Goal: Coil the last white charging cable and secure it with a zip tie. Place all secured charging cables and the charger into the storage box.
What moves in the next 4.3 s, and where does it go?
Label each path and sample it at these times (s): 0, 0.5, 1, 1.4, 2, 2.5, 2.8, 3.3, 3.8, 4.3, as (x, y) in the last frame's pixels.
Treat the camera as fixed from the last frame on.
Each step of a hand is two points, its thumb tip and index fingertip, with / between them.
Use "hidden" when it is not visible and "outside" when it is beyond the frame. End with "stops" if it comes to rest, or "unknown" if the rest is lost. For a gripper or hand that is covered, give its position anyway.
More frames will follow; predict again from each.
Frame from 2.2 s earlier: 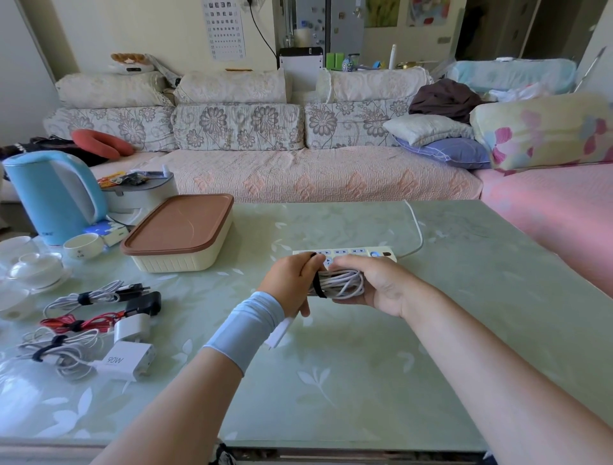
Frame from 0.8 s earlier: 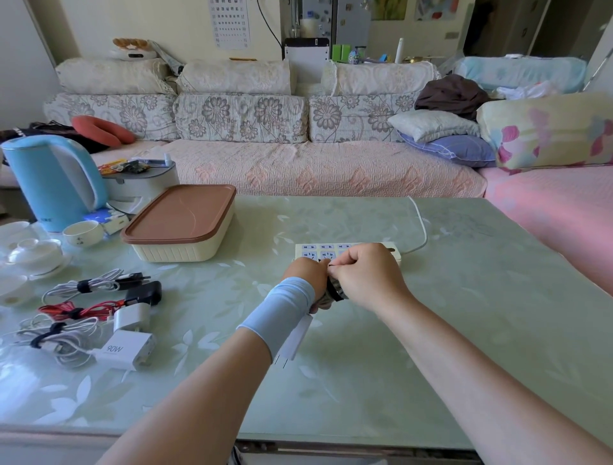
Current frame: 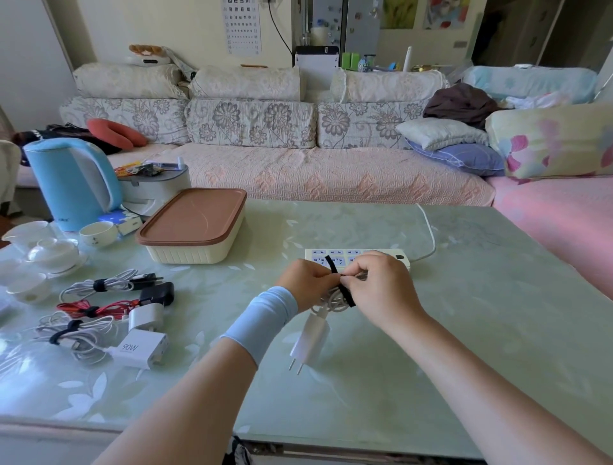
white 120W charger with coiled cable: (319, 316) (312, 314) (327, 312) (328, 319) (319, 307) (324, 300) (324, 300) (315, 284) (232, 322) (217, 324)
left hand: (338, 279)/(321, 290) (324, 269)/(317, 287) (343, 266)/(331, 287) (348, 288)/(339, 298) (349, 275)/(336, 276) (340, 271)/(341, 271) (337, 272)/(346, 281) (320, 255)/(318, 260) (227, 292)/(219, 276) (184, 263)/(177, 244)
right hand: (344, 281)/(343, 282) (334, 284)/(330, 285) (346, 304)/(356, 283) (344, 313)/(351, 292) (334, 295)/(346, 270) (341, 284)/(353, 265) (340, 280)/(347, 266) (318, 297)/(325, 271) (246, 349)/(247, 302) (214, 284)/(214, 257)

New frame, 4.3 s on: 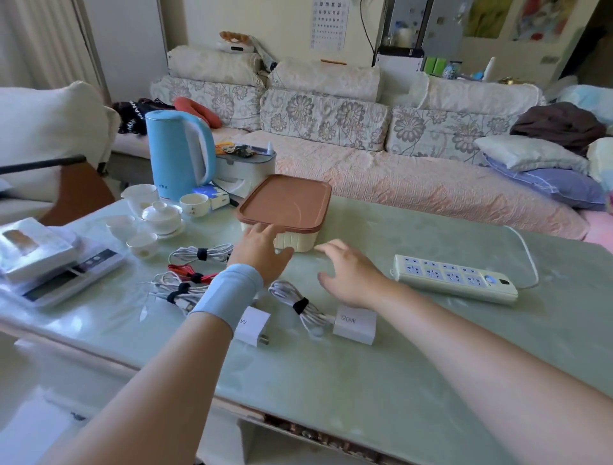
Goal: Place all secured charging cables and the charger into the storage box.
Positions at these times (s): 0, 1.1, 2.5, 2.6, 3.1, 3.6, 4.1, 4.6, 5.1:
white 120W charger with coiled cable: (326, 316) (326, 316) (326, 316) (326, 316) (326, 316) (326, 316) (326, 316) (326, 316) (332, 294)
cream plastic storage box: (287, 225) (311, 250) (320, 241) (324, 242) (332, 236) (334, 239) (326, 234) stops
brown plastic box lid: (286, 202) (312, 218) (346, 186) (351, 179) (443, 240) (452, 262) stops
left hand: (290, 247)/(283, 227) (295, 247)/(297, 230) (316, 255)/(287, 195) (316, 253)/(301, 198) (395, 270)/(395, 223) (391, 275)/(400, 246) (285, 249)/(314, 238) (281, 249)/(299, 235) (290, 287)/(304, 278)
right hand: (319, 272)/(317, 245) (307, 259)/(313, 247) (363, 200)/(353, 199) (379, 197)/(367, 199) (472, 277)/(459, 257) (435, 294)/(428, 254) (366, 261)/(350, 228) (353, 249)/(335, 240) (346, 316)/(338, 276)

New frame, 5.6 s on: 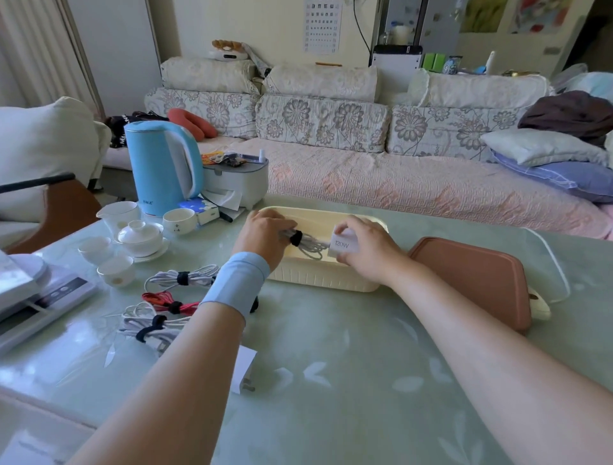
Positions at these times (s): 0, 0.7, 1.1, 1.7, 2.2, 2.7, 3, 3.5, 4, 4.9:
white 120W charger with coiled cable: (321, 244) (313, 258) stops
white 90W charger with coiled cable: (235, 364) (235, 364) (194, 367) (280, 320) (319, 231) (323, 250) (317, 248) stops
small white charger with coiled cable: (161, 323) (161, 323) (161, 323) (161, 323) (161, 323) (161, 323) (161, 323) (206, 334) (249, 295) (328, 226)
left hand: (286, 237)/(293, 225) (288, 247)/(296, 239) (203, 313)/(224, 322) (239, 322)/(235, 315) (280, 230)/(286, 224) (305, 237)/(298, 237) (278, 233)/(282, 223) (188, 339)/(208, 317) (222, 279)/(220, 295) (292, 224)/(304, 222)
right hand: (338, 256)/(335, 233) (327, 246)/(315, 245) (221, 402)/(238, 348) (332, 334)/(309, 311) (355, 239)/(345, 223) (353, 246)/(337, 243) (325, 238)/(309, 238) (225, 359)/(225, 314) (286, 283)/(276, 303) (357, 229)/(356, 216)

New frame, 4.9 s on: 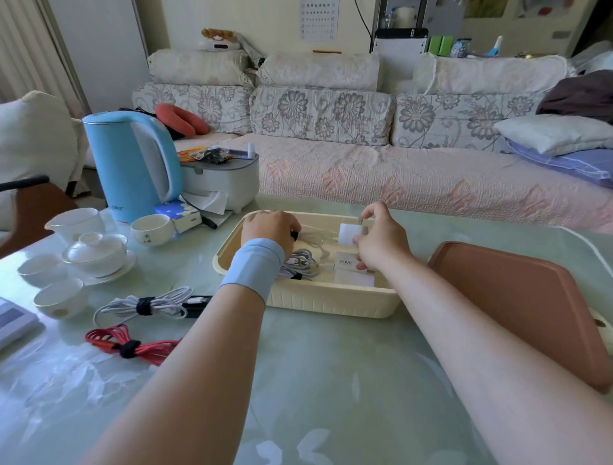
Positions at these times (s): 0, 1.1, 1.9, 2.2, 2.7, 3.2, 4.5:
small white charger with coiled cable: (328, 235) (337, 247) stops
black charger with red cable: (139, 349) (105, 414) (298, 274) (344, 287) (395, 370) stops
black plug with gray-white cable: (155, 306) (155, 306) (155, 306) (155, 306) (155, 306) (162, 352) (349, 284)
left hand: (285, 232)/(299, 229) (135, 374)/(169, 348) (279, 243)/(293, 243) (310, 265)/(318, 264) (161, 285)/(177, 266) (153, 349)/(182, 320) (359, 244)/(366, 224)
right hand: (364, 236)/(363, 221) (204, 377)/(206, 335) (322, 269)/(335, 248) (348, 281)/(358, 265) (241, 282)/(233, 288) (201, 349)/(209, 286) (410, 262)/(397, 243)

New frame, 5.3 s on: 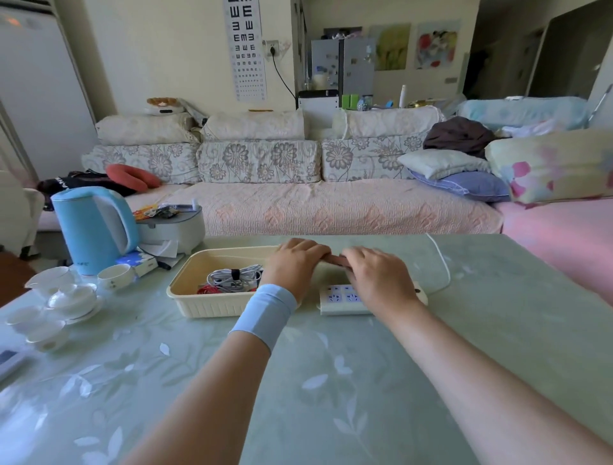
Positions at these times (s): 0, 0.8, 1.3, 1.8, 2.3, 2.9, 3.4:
brown plastic box lid: (335, 260) (273, 255) (247, 264) (246, 267) (246, 269) (250, 275) (253, 275)
left hand: (314, 262)/(327, 254) (191, 262)/(224, 237) (195, 283)/(201, 275) (205, 290)/(204, 280) (214, 281)/(205, 271) (237, 284)/(225, 244) (242, 277)/(217, 248)
right hand: (355, 272)/(350, 261) (313, 270)/(299, 265) (302, 286)/(292, 265) (273, 296)/(280, 272) (265, 279)/(269, 265) (252, 277)/(266, 240) (254, 274)/(275, 241)

